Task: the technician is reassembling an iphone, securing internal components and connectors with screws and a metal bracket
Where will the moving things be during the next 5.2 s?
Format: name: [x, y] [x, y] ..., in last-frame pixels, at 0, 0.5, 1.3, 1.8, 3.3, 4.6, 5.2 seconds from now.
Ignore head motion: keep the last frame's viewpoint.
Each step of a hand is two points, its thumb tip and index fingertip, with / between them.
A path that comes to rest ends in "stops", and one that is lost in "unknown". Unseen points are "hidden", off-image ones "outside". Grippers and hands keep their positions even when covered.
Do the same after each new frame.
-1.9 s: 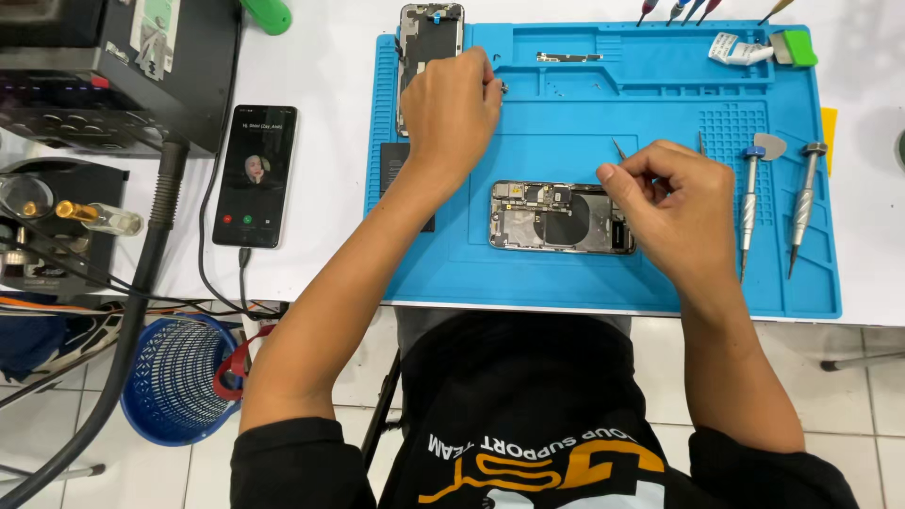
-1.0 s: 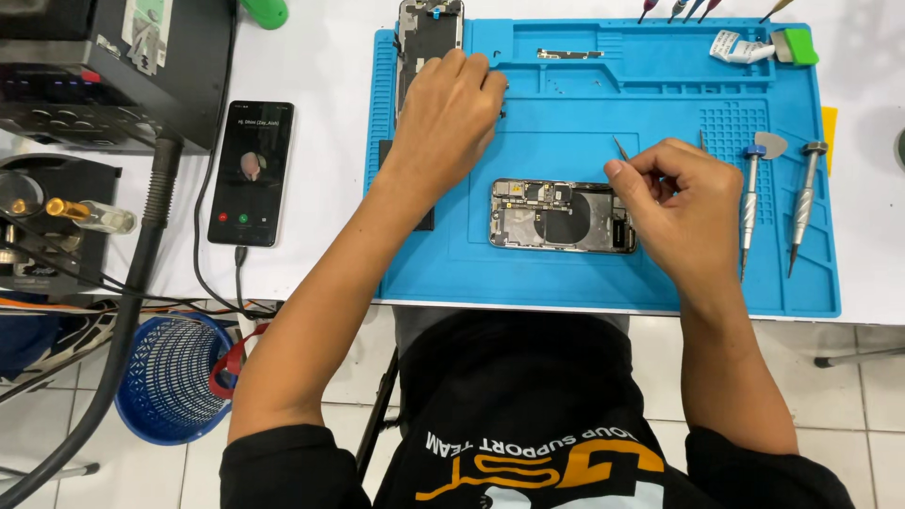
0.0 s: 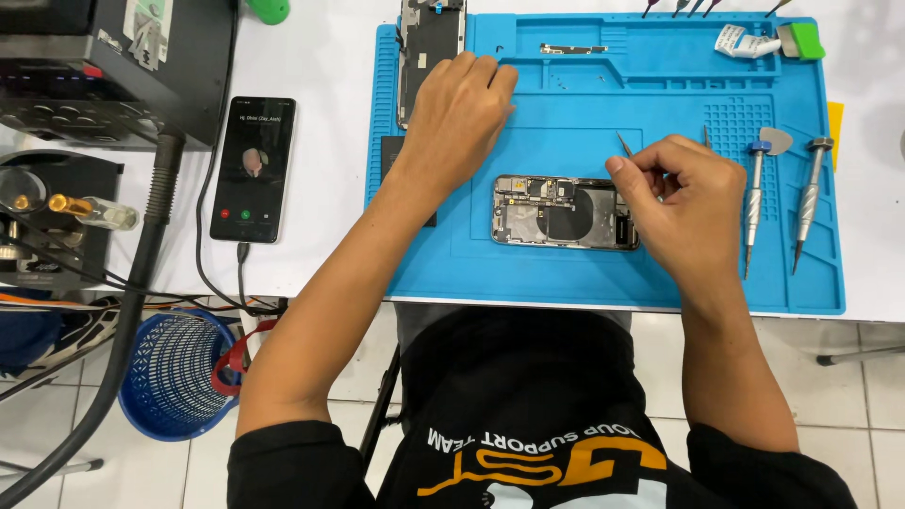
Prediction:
left hand: [504, 100]/[498, 93] [490, 162]/[497, 153] [517, 249]/[518, 157] [517, 248]/[519, 154] [534, 209]/[511, 142] [529, 213]/[520, 154] [530, 214]/[518, 153]
right hand: [614, 159]/[626, 185] [647, 150]/[642, 155] [620, 269]/[647, 137] [614, 264]/[624, 145] [588, 223]/[595, 176] [575, 197]/[570, 194] [571, 192]/[571, 194]

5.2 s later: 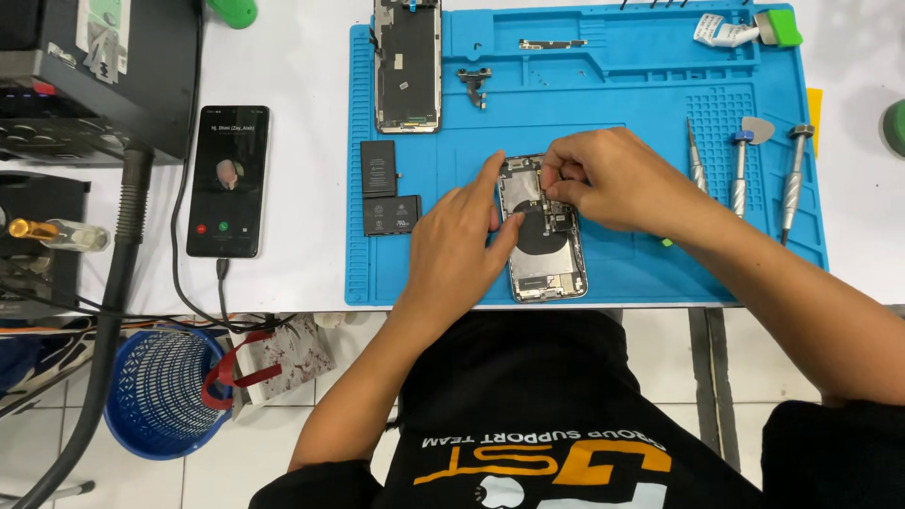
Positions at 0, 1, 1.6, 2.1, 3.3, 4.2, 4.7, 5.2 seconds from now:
right hand: [556, 190]/[556, 193] [593, 164]/[574, 186] [568, 151]/[554, 158] [556, 164]/[551, 166] [550, 162]/[540, 165] [560, 161]/[544, 167] [557, 175]/[543, 179] [551, 171]/[547, 179]

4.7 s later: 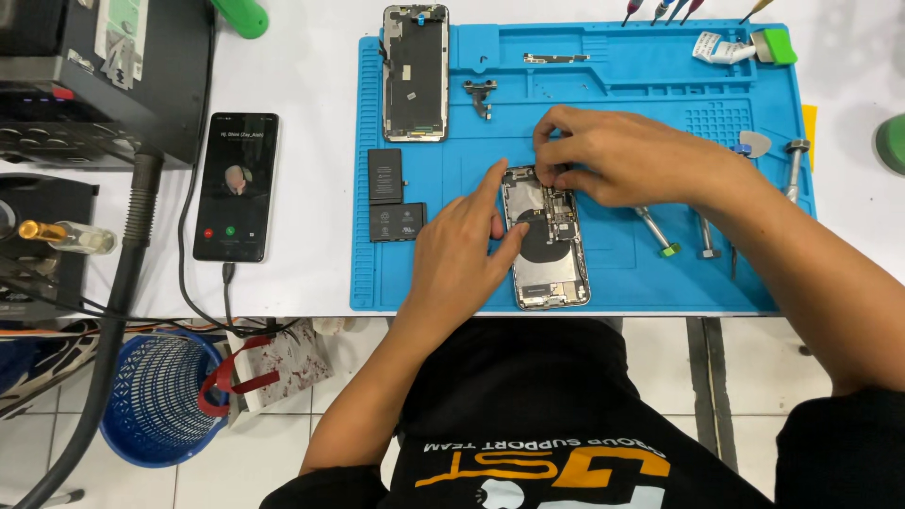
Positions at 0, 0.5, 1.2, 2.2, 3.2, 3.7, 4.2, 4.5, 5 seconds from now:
right hand: [562, 185]/[548, 189] [557, 181]/[553, 188] [555, 175]/[543, 188] [580, 174]/[539, 190] [570, 173]/[552, 190] [573, 170]/[545, 188] [560, 182]/[552, 195] [552, 188]/[557, 195] [562, 178]/[558, 195]

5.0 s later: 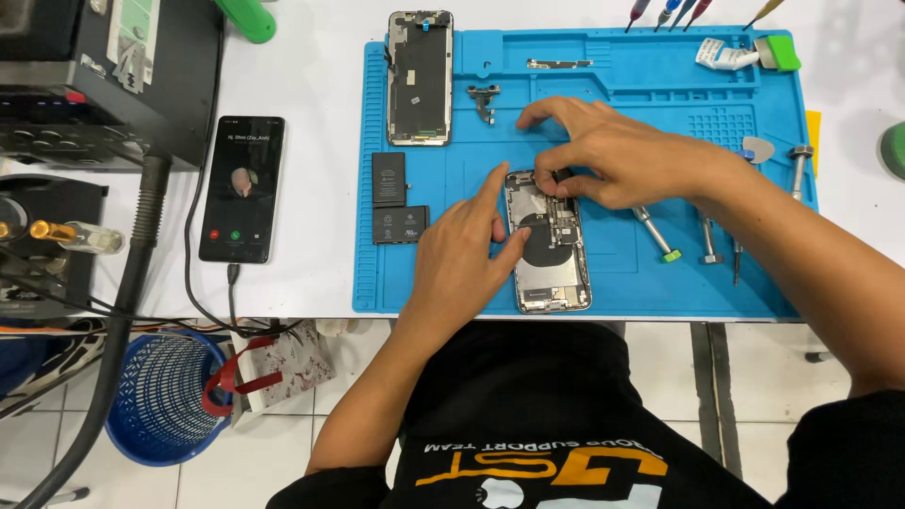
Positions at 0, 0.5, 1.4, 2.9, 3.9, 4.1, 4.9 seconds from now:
right hand: [565, 181]/[560, 199] [578, 183]/[544, 198] [589, 186]/[555, 199] [684, 113]/[683, 112] [658, 245]/[692, 255] [665, 241]/[704, 253] [822, 175]/[842, 200]

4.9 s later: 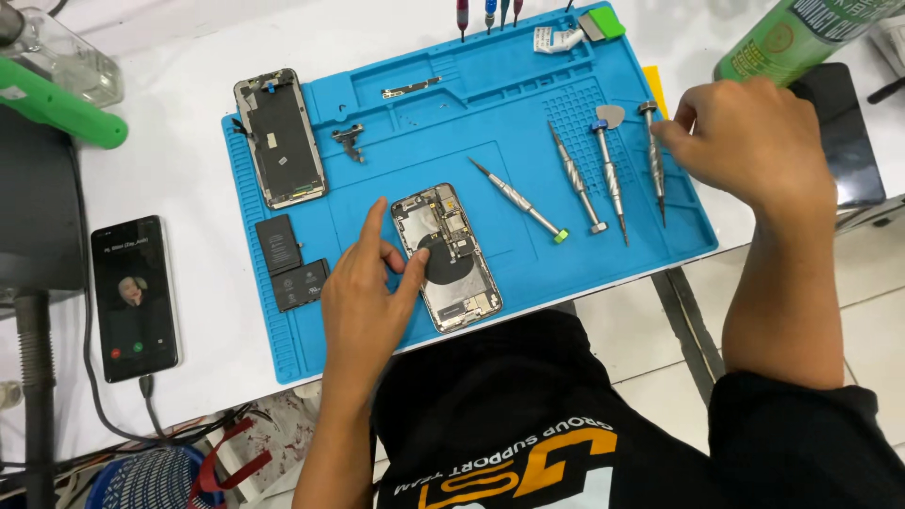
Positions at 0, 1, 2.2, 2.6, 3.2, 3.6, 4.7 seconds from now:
silver screwdriver with dark cap: [655, 160] [434, 153] [440, 174] [437, 190] [428, 199] [444, 176] [447, 177]
right hand: [663, 125]/[690, 141] [439, 152]/[450, 109] [436, 185]/[440, 153] [442, 196]/[469, 186] [445, 197]/[449, 205] [453, 191]/[458, 200] [452, 190]/[436, 189]

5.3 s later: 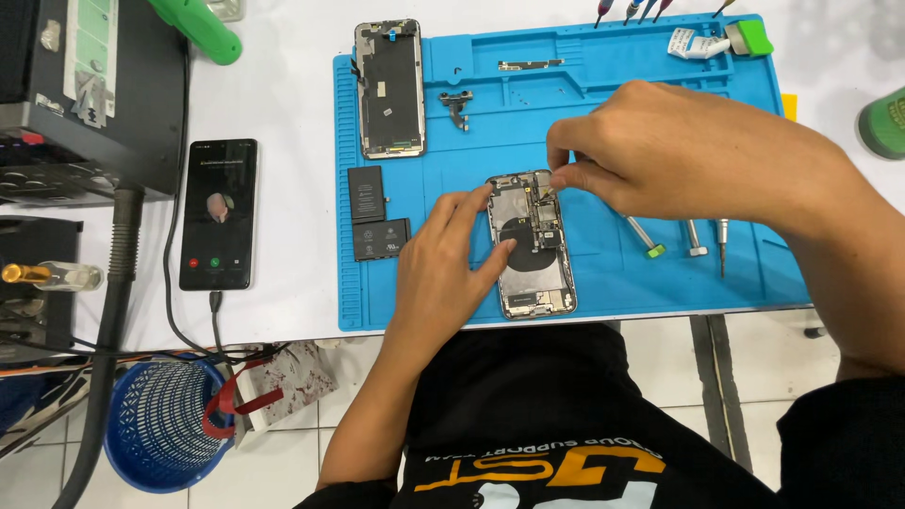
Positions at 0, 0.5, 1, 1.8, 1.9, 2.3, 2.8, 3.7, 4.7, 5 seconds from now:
silver screwdriver with dark cap: [580, 161] [582, 169] [575, 172] [586, 175] [588, 171] [593, 168] [627, 121] [649, 125] [526, 141] [530, 143]
right hand: [564, 179]/[568, 174] [565, 196]/[564, 176] [574, 184]/[575, 186] [564, 213]/[573, 181] [574, 192]/[577, 184] [585, 183]/[582, 180] [629, 129]/[625, 111] [673, 129]/[634, 114] [530, 144]/[492, 123] [536, 149]/[491, 123]

